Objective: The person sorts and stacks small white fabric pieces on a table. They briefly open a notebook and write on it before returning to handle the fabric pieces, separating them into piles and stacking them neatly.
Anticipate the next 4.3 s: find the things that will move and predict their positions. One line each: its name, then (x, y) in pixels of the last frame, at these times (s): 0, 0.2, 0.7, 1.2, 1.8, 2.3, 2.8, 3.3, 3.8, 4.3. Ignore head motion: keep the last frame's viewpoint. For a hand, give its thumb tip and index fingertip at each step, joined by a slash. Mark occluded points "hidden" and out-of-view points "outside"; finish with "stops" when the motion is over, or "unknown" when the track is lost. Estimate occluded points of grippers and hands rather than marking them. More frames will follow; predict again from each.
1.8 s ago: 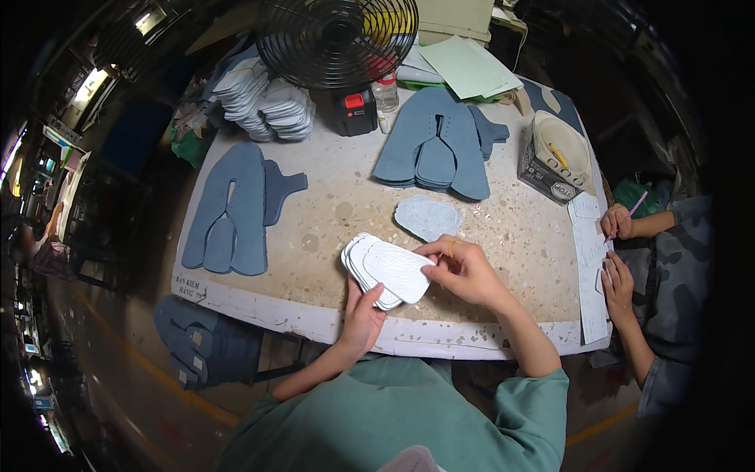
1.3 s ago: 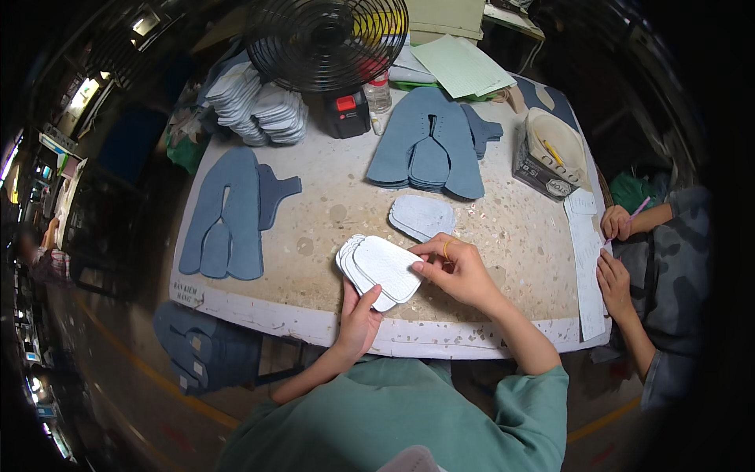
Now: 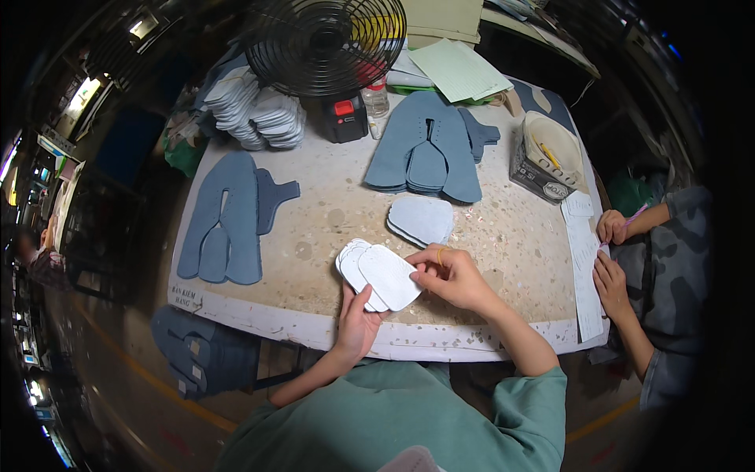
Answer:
left hand: (360, 283)/(360, 260) (351, 282)/(367, 262) (351, 280)/(371, 261) (364, 285)/(359, 258) (361, 284)/(359, 259) (362, 284)/(359, 259) (363, 285)/(358, 260) (357, 281)/(364, 259) (356, 281)/(370, 260) (378, 293)/(363, 259)
right hand: (419, 270)/(411, 259) (443, 239)/(438, 226) (442, 244)/(436, 232) (425, 266)/(419, 249) (422, 264)/(417, 250) (418, 266)/(415, 247) (415, 264)/(414, 248) (431, 251)/(427, 238) (436, 248)/(433, 233) (415, 275)/(408, 261)

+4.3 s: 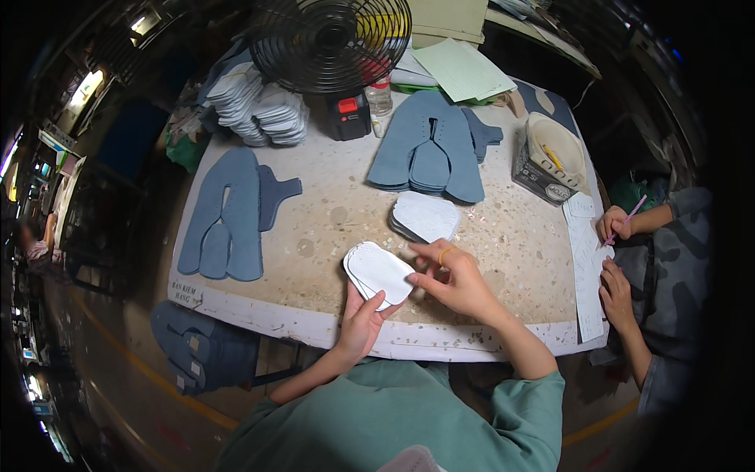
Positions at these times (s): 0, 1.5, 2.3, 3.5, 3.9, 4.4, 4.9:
pile of white fabric pieces: (423, 218) (423, 218) (423, 218) (423, 218) (420, 218) (408, 236) (394, 262)
left hand: (380, 291)/(365, 257) (359, 282)/(369, 257) (364, 283)/(363, 257) (389, 297)/(387, 268) (388, 296)/(392, 274) (396, 291)/(375, 252) (394, 294)/(375, 254)
right hand: (416, 274)/(410, 260) (447, 244)/(442, 226) (420, 264)/(418, 249) (432, 259)/(426, 238) (439, 208)/(442, 188) (417, 221)/(423, 214) (385, 251)/(403, 229)

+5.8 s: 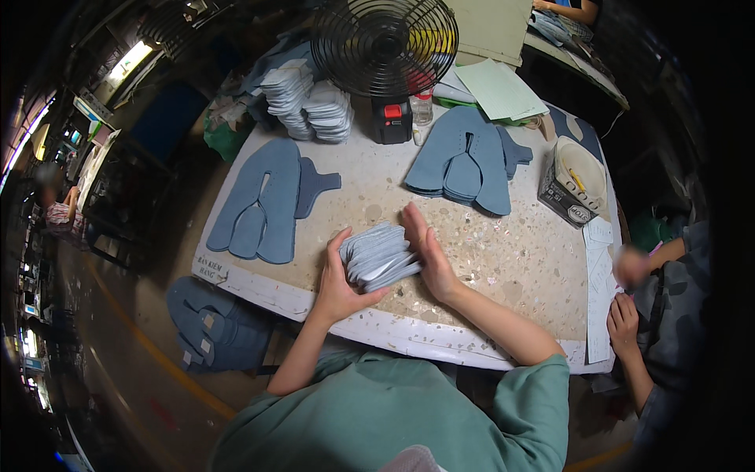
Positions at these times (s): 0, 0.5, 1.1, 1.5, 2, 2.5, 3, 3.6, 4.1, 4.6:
pile of white fabric pieces: (379, 256) (369, 260) (373, 270) (376, 251) (375, 261) (375, 263) (369, 258) (377, 264) (374, 179) (372, 152)
left hand: (382, 287)/(344, 229) (385, 288)/(345, 227) (377, 297)/(348, 230) (375, 284)/(358, 244) (383, 288)/(358, 232) (383, 292)/(364, 241) (379, 279)/(354, 237) (378, 287)/(359, 247) (358, 171)/(358, 166) (357, 143)/(346, 150)
right hand: (430, 228)/(407, 206) (393, 279)/(385, 266) (379, 293)/(372, 242) (405, 239)/(397, 204) (388, 269)/(379, 252) (409, 267)/(408, 262) (384, 286)/(382, 214) (387, 286)/(375, 229) (410, 224)/(417, 193) (410, 229)/(407, 207)

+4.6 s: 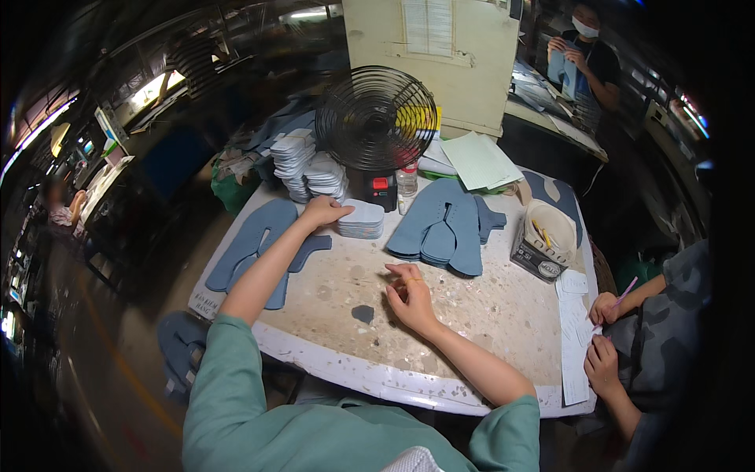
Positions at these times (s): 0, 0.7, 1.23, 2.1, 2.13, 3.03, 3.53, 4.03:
banded bundle of white labels: (291, 142) (292, 145) (258, 158) (267, 225) stops
thick stack of white fabric pieces: (293, 155) (293, 155) (293, 155) (280, 153) (276, 154) (358, 307) (384, 346) (365, 334)
left hand: (350, 210)/(339, 215) (299, 157)/(283, 139) (257, 173)/(243, 161) (288, 161)/(274, 147) (283, 160)/(269, 148) (342, 299)/(363, 300) (374, 347)/(412, 342) (374, 335)/(376, 317)
right hand: (390, 288)/(388, 268) (395, 285)/(390, 272) (394, 286)/(388, 278) (396, 284)/(389, 279) (396, 284)/(389, 279) (388, 293)/(386, 294) (403, 289)/(400, 296) (384, 321)/(376, 294)

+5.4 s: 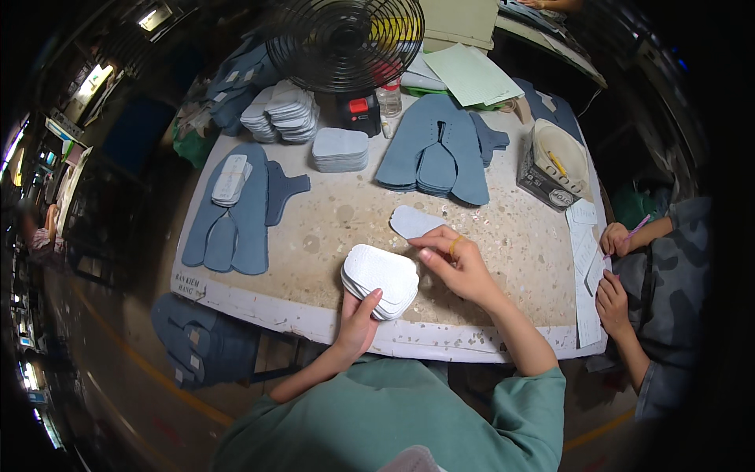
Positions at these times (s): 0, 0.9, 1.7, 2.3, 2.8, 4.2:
right hand: (418, 260)/(413, 245) (430, 255)/(424, 243) (406, 288)/(415, 266) (429, 250)/(425, 242) (442, 226)/(440, 213) (426, 257)/(419, 245)

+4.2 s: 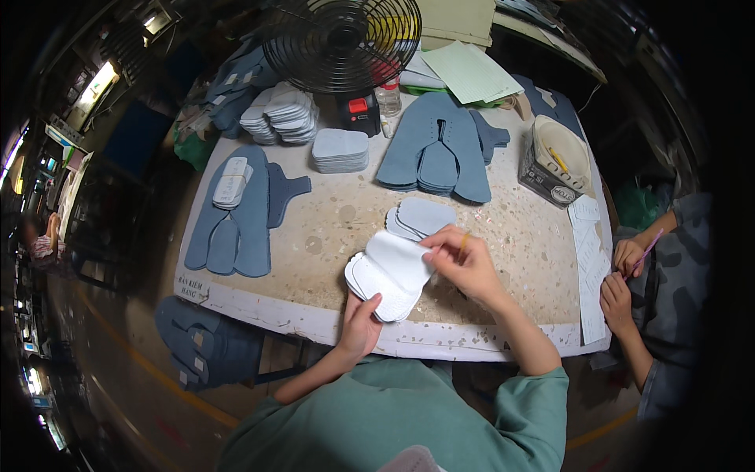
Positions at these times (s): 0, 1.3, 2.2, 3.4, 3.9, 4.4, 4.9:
left hand: (378, 298)/(370, 265) (360, 290)/(366, 264) (369, 295)/(364, 259) (365, 290)/(363, 260) (360, 292)/(360, 260) (364, 293)/(359, 260) (375, 293)/(355, 257)
right hand: (428, 257)/(421, 244) (450, 234)/(447, 222) (454, 226)/(454, 219) (421, 259)/(418, 247) (439, 234)/(436, 221) (435, 244)/(433, 226) (411, 283)/(407, 266)

